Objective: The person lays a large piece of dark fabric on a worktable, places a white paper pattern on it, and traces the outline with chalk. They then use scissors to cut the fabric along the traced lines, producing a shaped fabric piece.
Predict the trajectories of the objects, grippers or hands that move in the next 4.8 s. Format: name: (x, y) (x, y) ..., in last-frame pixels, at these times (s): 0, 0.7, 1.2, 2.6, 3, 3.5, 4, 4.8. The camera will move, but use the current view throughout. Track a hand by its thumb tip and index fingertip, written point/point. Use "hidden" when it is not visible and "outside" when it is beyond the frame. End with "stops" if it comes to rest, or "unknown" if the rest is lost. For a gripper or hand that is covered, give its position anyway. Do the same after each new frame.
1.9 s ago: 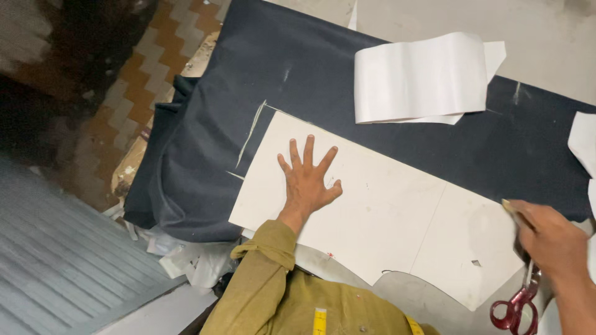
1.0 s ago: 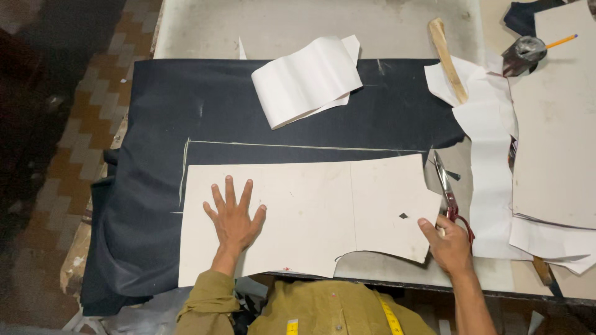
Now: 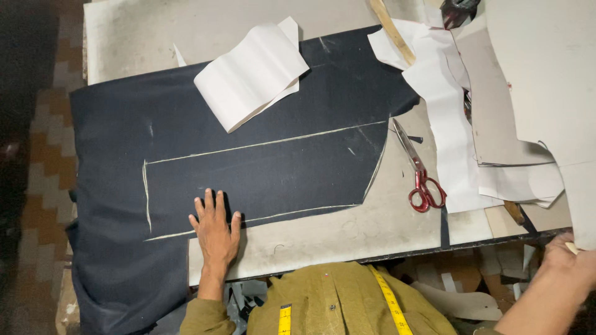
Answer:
large cream cardboard pattern: (557, 102) (500, 113) stops
long white paper pattern strip: (251, 75) (251, 75) (255, 71) (275, 169) (293, 167) (293, 171) (291, 171) (265, 182)
left hand: (237, 214)/(219, 194) (249, 189)/(236, 166) (237, 112)/(229, 91) (167, 191)/(129, 194) (161, 187)/(142, 173) (210, 181)/(187, 162) (209, 184)/(184, 165) (213, 182)/(189, 165)

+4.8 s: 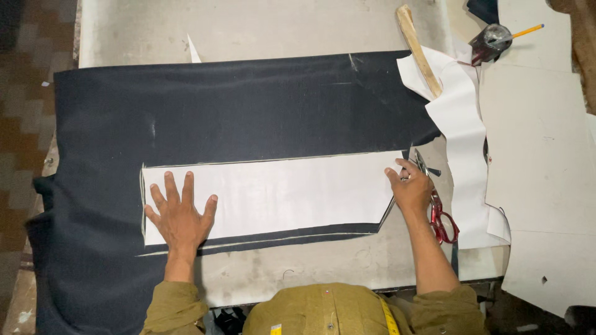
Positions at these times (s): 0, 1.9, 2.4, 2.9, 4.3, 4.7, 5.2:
long white paper pattern strip: (272, 200) (267, 210) (283, 197) (293, 194) (306, 182) stops
left hand: (216, 196)/(190, 174) (209, 191)/(172, 168) (211, 188)/(174, 164) (219, 189)/(185, 165) (350, 200)/(348, 173) (351, 201)/(351, 175) (364, 182)/(375, 170)

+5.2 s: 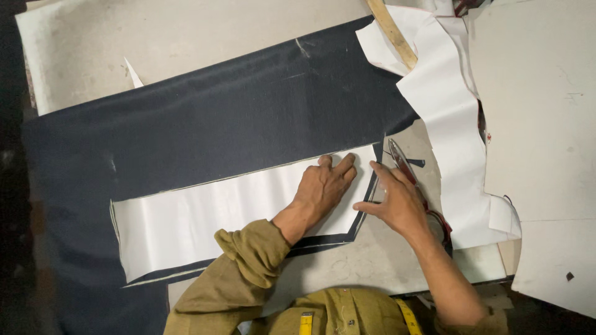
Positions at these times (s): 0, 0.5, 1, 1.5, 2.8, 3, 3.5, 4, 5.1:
long white paper pattern strip: (242, 209) (242, 209) (242, 209) (242, 209) (242, 209) (245, 211) (296, 222) (373, 130) (475, 129)
yellow tailor's chalk: hidden (393, 158) (380, 148) (397, 177) (454, 228) (462, 213) (467, 221) stops
red-handled scissors: (419, 193) (419, 193) (419, 193) (419, 193) (419, 193) (419, 193) (419, 193) (419, 193) (374, 325)
left hand: (336, 183)/(348, 167) (327, 180)/(369, 162) (334, 185)/(373, 161) (336, 182)/(374, 161) (209, 204)/(179, 187) (148, 241)/(91, 238) (238, 212)/(204, 196) (320, 145)/(314, 138) (335, 212)/(346, 184)
right hand: (360, 208)/(378, 164) (395, 165)/(405, 142) (380, 154)/(385, 134) (396, 185)/(401, 162) (445, 227)/(461, 210) (458, 222)/(475, 207) (453, 229)/(467, 216) (422, 231)/(433, 229) outside

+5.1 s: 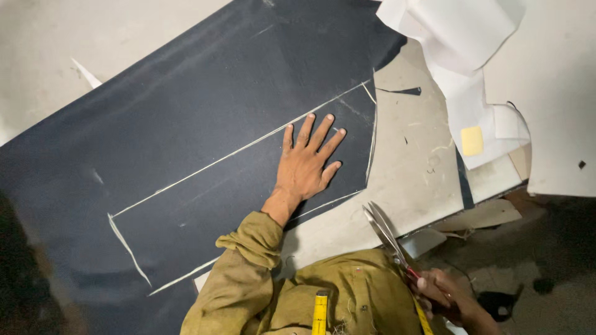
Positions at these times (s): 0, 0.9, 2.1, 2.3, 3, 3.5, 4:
red-handled scissors: (404, 262) (362, 236) (387, 246) (395, 249) (411, 224) (398, 245) (404, 226)
left hand: (339, 164)/(343, 132) (346, 160)/(350, 128) (344, 202)/(352, 167) (341, 193)/(354, 169) (362, 124)/(362, 91) (345, 193)/(344, 186) (348, 192)/(351, 188)
right hand: (422, 278)/(421, 296) (362, 238)/(364, 258) (404, 254)/(395, 272) (409, 258)/(402, 275) (424, 229)/(427, 247) (420, 252)/(409, 272) (389, 241)/(390, 245)

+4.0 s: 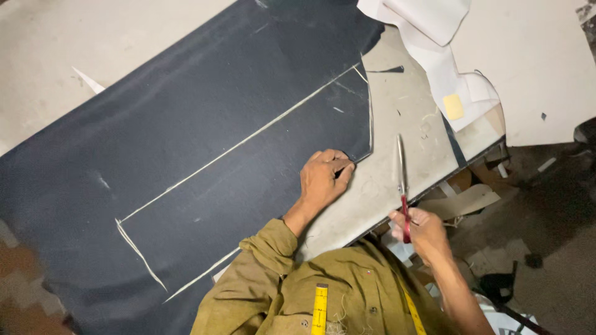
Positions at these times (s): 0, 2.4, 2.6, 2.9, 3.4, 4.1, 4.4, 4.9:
red-handled scissors: (404, 194) (403, 180) stops
large dark fabric: (200, 158) (230, 142) (231, 140) (216, 149) (201, 163) stops
left hand: (350, 167)/(352, 164) (232, 25)/(229, 25) (230, 26)/(228, 26) (229, 30)/(221, 20) (301, 125)/(307, 109) (307, 142)/(307, 121) (310, 144)/(310, 123) (317, 146)/(319, 122)

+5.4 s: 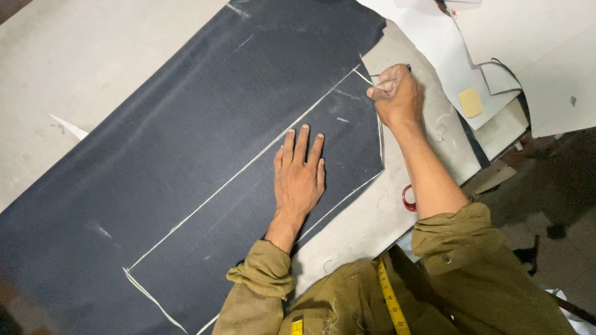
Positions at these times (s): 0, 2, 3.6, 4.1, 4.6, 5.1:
red-handled scissors: (410, 193) (382, 224) hidden hidden (382, 201) (378, 195)
left hand: (320, 162)/(319, 136) (333, 147)/(329, 118) unknown
right hand: (368, 88)/(380, 75) (396, 259)/(400, 277) unknown

